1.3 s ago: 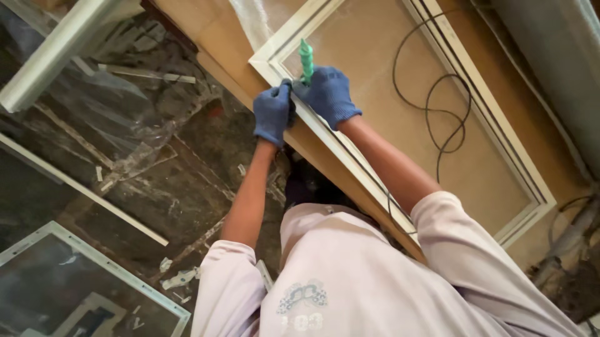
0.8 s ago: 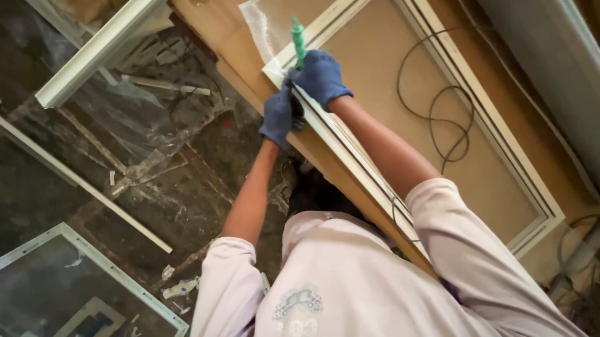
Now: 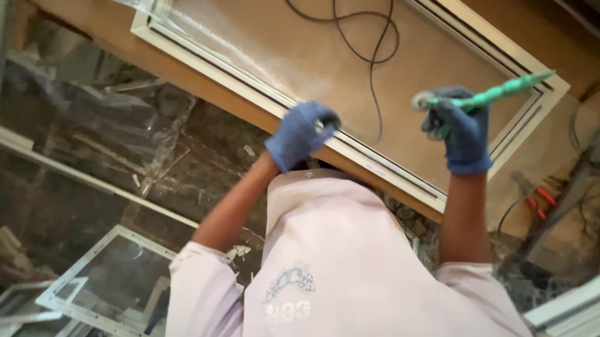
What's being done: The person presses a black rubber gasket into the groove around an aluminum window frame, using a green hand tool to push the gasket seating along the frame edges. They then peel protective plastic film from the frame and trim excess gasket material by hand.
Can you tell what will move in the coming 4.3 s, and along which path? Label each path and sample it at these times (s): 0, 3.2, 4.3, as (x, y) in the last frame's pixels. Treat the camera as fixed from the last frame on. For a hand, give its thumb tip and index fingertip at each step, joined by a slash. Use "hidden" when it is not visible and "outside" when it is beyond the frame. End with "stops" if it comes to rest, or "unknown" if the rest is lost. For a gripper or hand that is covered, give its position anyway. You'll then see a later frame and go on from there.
green spline roller tool: (473, 101) (247, 70) (216, 60)
black rubber gasket cord: (361, 19) (204, 52) outside
left hand: (335, 126)/(334, 123) (142, 9)/(143, 17) (165, 24)/(168, 26)
right hand: (443, 102)/(436, 99) (237, 77)/(247, 78) (201, 58)/(208, 55)

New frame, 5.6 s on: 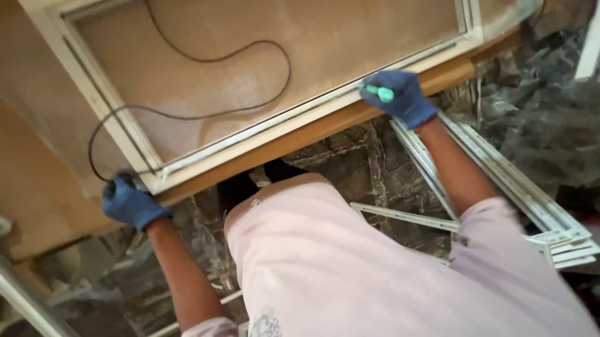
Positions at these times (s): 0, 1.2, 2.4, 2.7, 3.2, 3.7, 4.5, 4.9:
green spline roller tool: (378, 92) (377, 160) (497, 39) (483, 46) (494, 34) (496, 24) (288, 114) (238, 159)
black rubber gasket cord: (127, 107) (107, 207) (189, 68) (189, 68) (189, 68) (189, 68) (96, 212) (108, 208)
white aluminum window frame: (267, 61) (267, 61) (284, 50) (290, 46) (279, 51) (280, 53) (263, 65) (263, 65)
left hand: (119, 175)/(125, 174) (52, 250)/(30, 242) (397, 107)/(411, 90) (399, 113)/(409, 98) (402, 114)/(412, 97) (402, 112)/(410, 99) (166, 175)/(135, 156) (134, 211)/(133, 214)
right hand: (357, 92)/(364, 89) (354, 146)/(357, 144) (469, 39)/(468, 52) (463, 49)/(469, 63) (468, 42)/(476, 46) (466, 36)/(477, 33) (257, 114)/(256, 107) (210, 159)/(213, 156)

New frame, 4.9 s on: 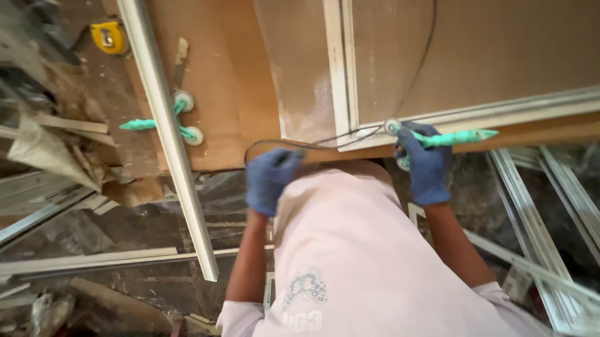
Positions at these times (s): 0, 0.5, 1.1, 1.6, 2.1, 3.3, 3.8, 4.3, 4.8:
green spline roller tool: (433, 140) (397, 130) (383, 119) (383, 123) (376, 125) outside (379, 11) outside outside
black rubber gasket cord: (277, 143) (291, 163) (246, 142) (281, 128) (276, 126) stops
white aluminum window frame: (478, 42) (478, 42) (478, 42) (478, 42) (468, 65) (496, 53) (491, 56) (496, 52) (474, 70)
left hand: (300, 154)/(294, 155) (265, 179)/(254, 186) (318, 120)/(307, 98) (262, 25)/(255, 15) outside outside outside outside (304, 15)/outside
right hand: (400, 130)/(401, 128) (364, 130)/(370, 139) (358, 126)/(369, 129) (357, 125)/(367, 131) (359, 129)/(361, 134) outside/(358, 8) (349, 17)/(360, 37) (349, 2)/(357, 23) outside/(365, 18)

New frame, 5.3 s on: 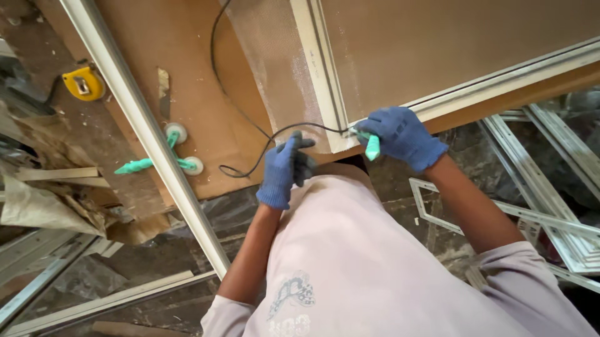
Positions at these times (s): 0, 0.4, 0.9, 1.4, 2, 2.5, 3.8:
green spline roller tool: (370, 143) (369, 159) (361, 162) (390, 150) (385, 149) (381, 148) (363, 167)
black rubber gasket cord: (273, 137) (271, 131) (273, 129) (273, 138) (274, 159) (276, 159) (266, 130)
left hand: (293, 136)/(309, 145) (296, 122)/(306, 123) (299, 126)/(304, 129) (303, 145)/(305, 144) (314, 172)/(311, 170) (316, 177)/(313, 172) (296, 138)/(305, 137)
right hand: (360, 138)/(360, 130) (364, 145)/(361, 135) (364, 144)/(367, 139) (370, 141)/(375, 135) (366, 142)/(368, 135) (363, 142)/(367, 135) (360, 149)/(361, 144)

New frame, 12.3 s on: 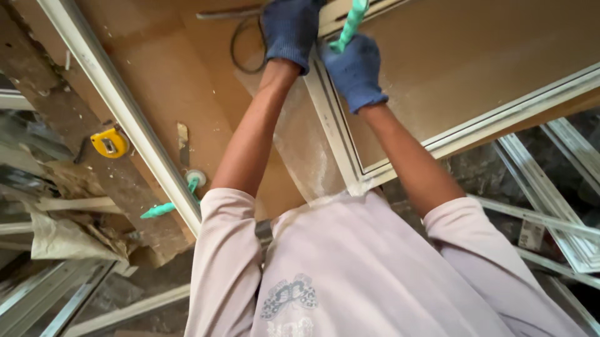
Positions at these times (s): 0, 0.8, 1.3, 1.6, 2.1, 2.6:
green spline roller tool: (349, 30) (353, 19) (380, 134) (384, 162) (350, 164) (224, 157)
black rubber gasket cord: hidden (245, 43) (239, 33) (236, 27) (229, 15) (229, 15)
white aluminum window frame: hidden (481, 46) (477, 70) (475, 86) (470, 115) (470, 115)
right hand: (320, 41)/(334, 54) (328, 38)/(337, 42) (359, 142)/(366, 150) (363, 170)/(372, 173) (335, 174)/(335, 161) (212, 139)/(208, 132)

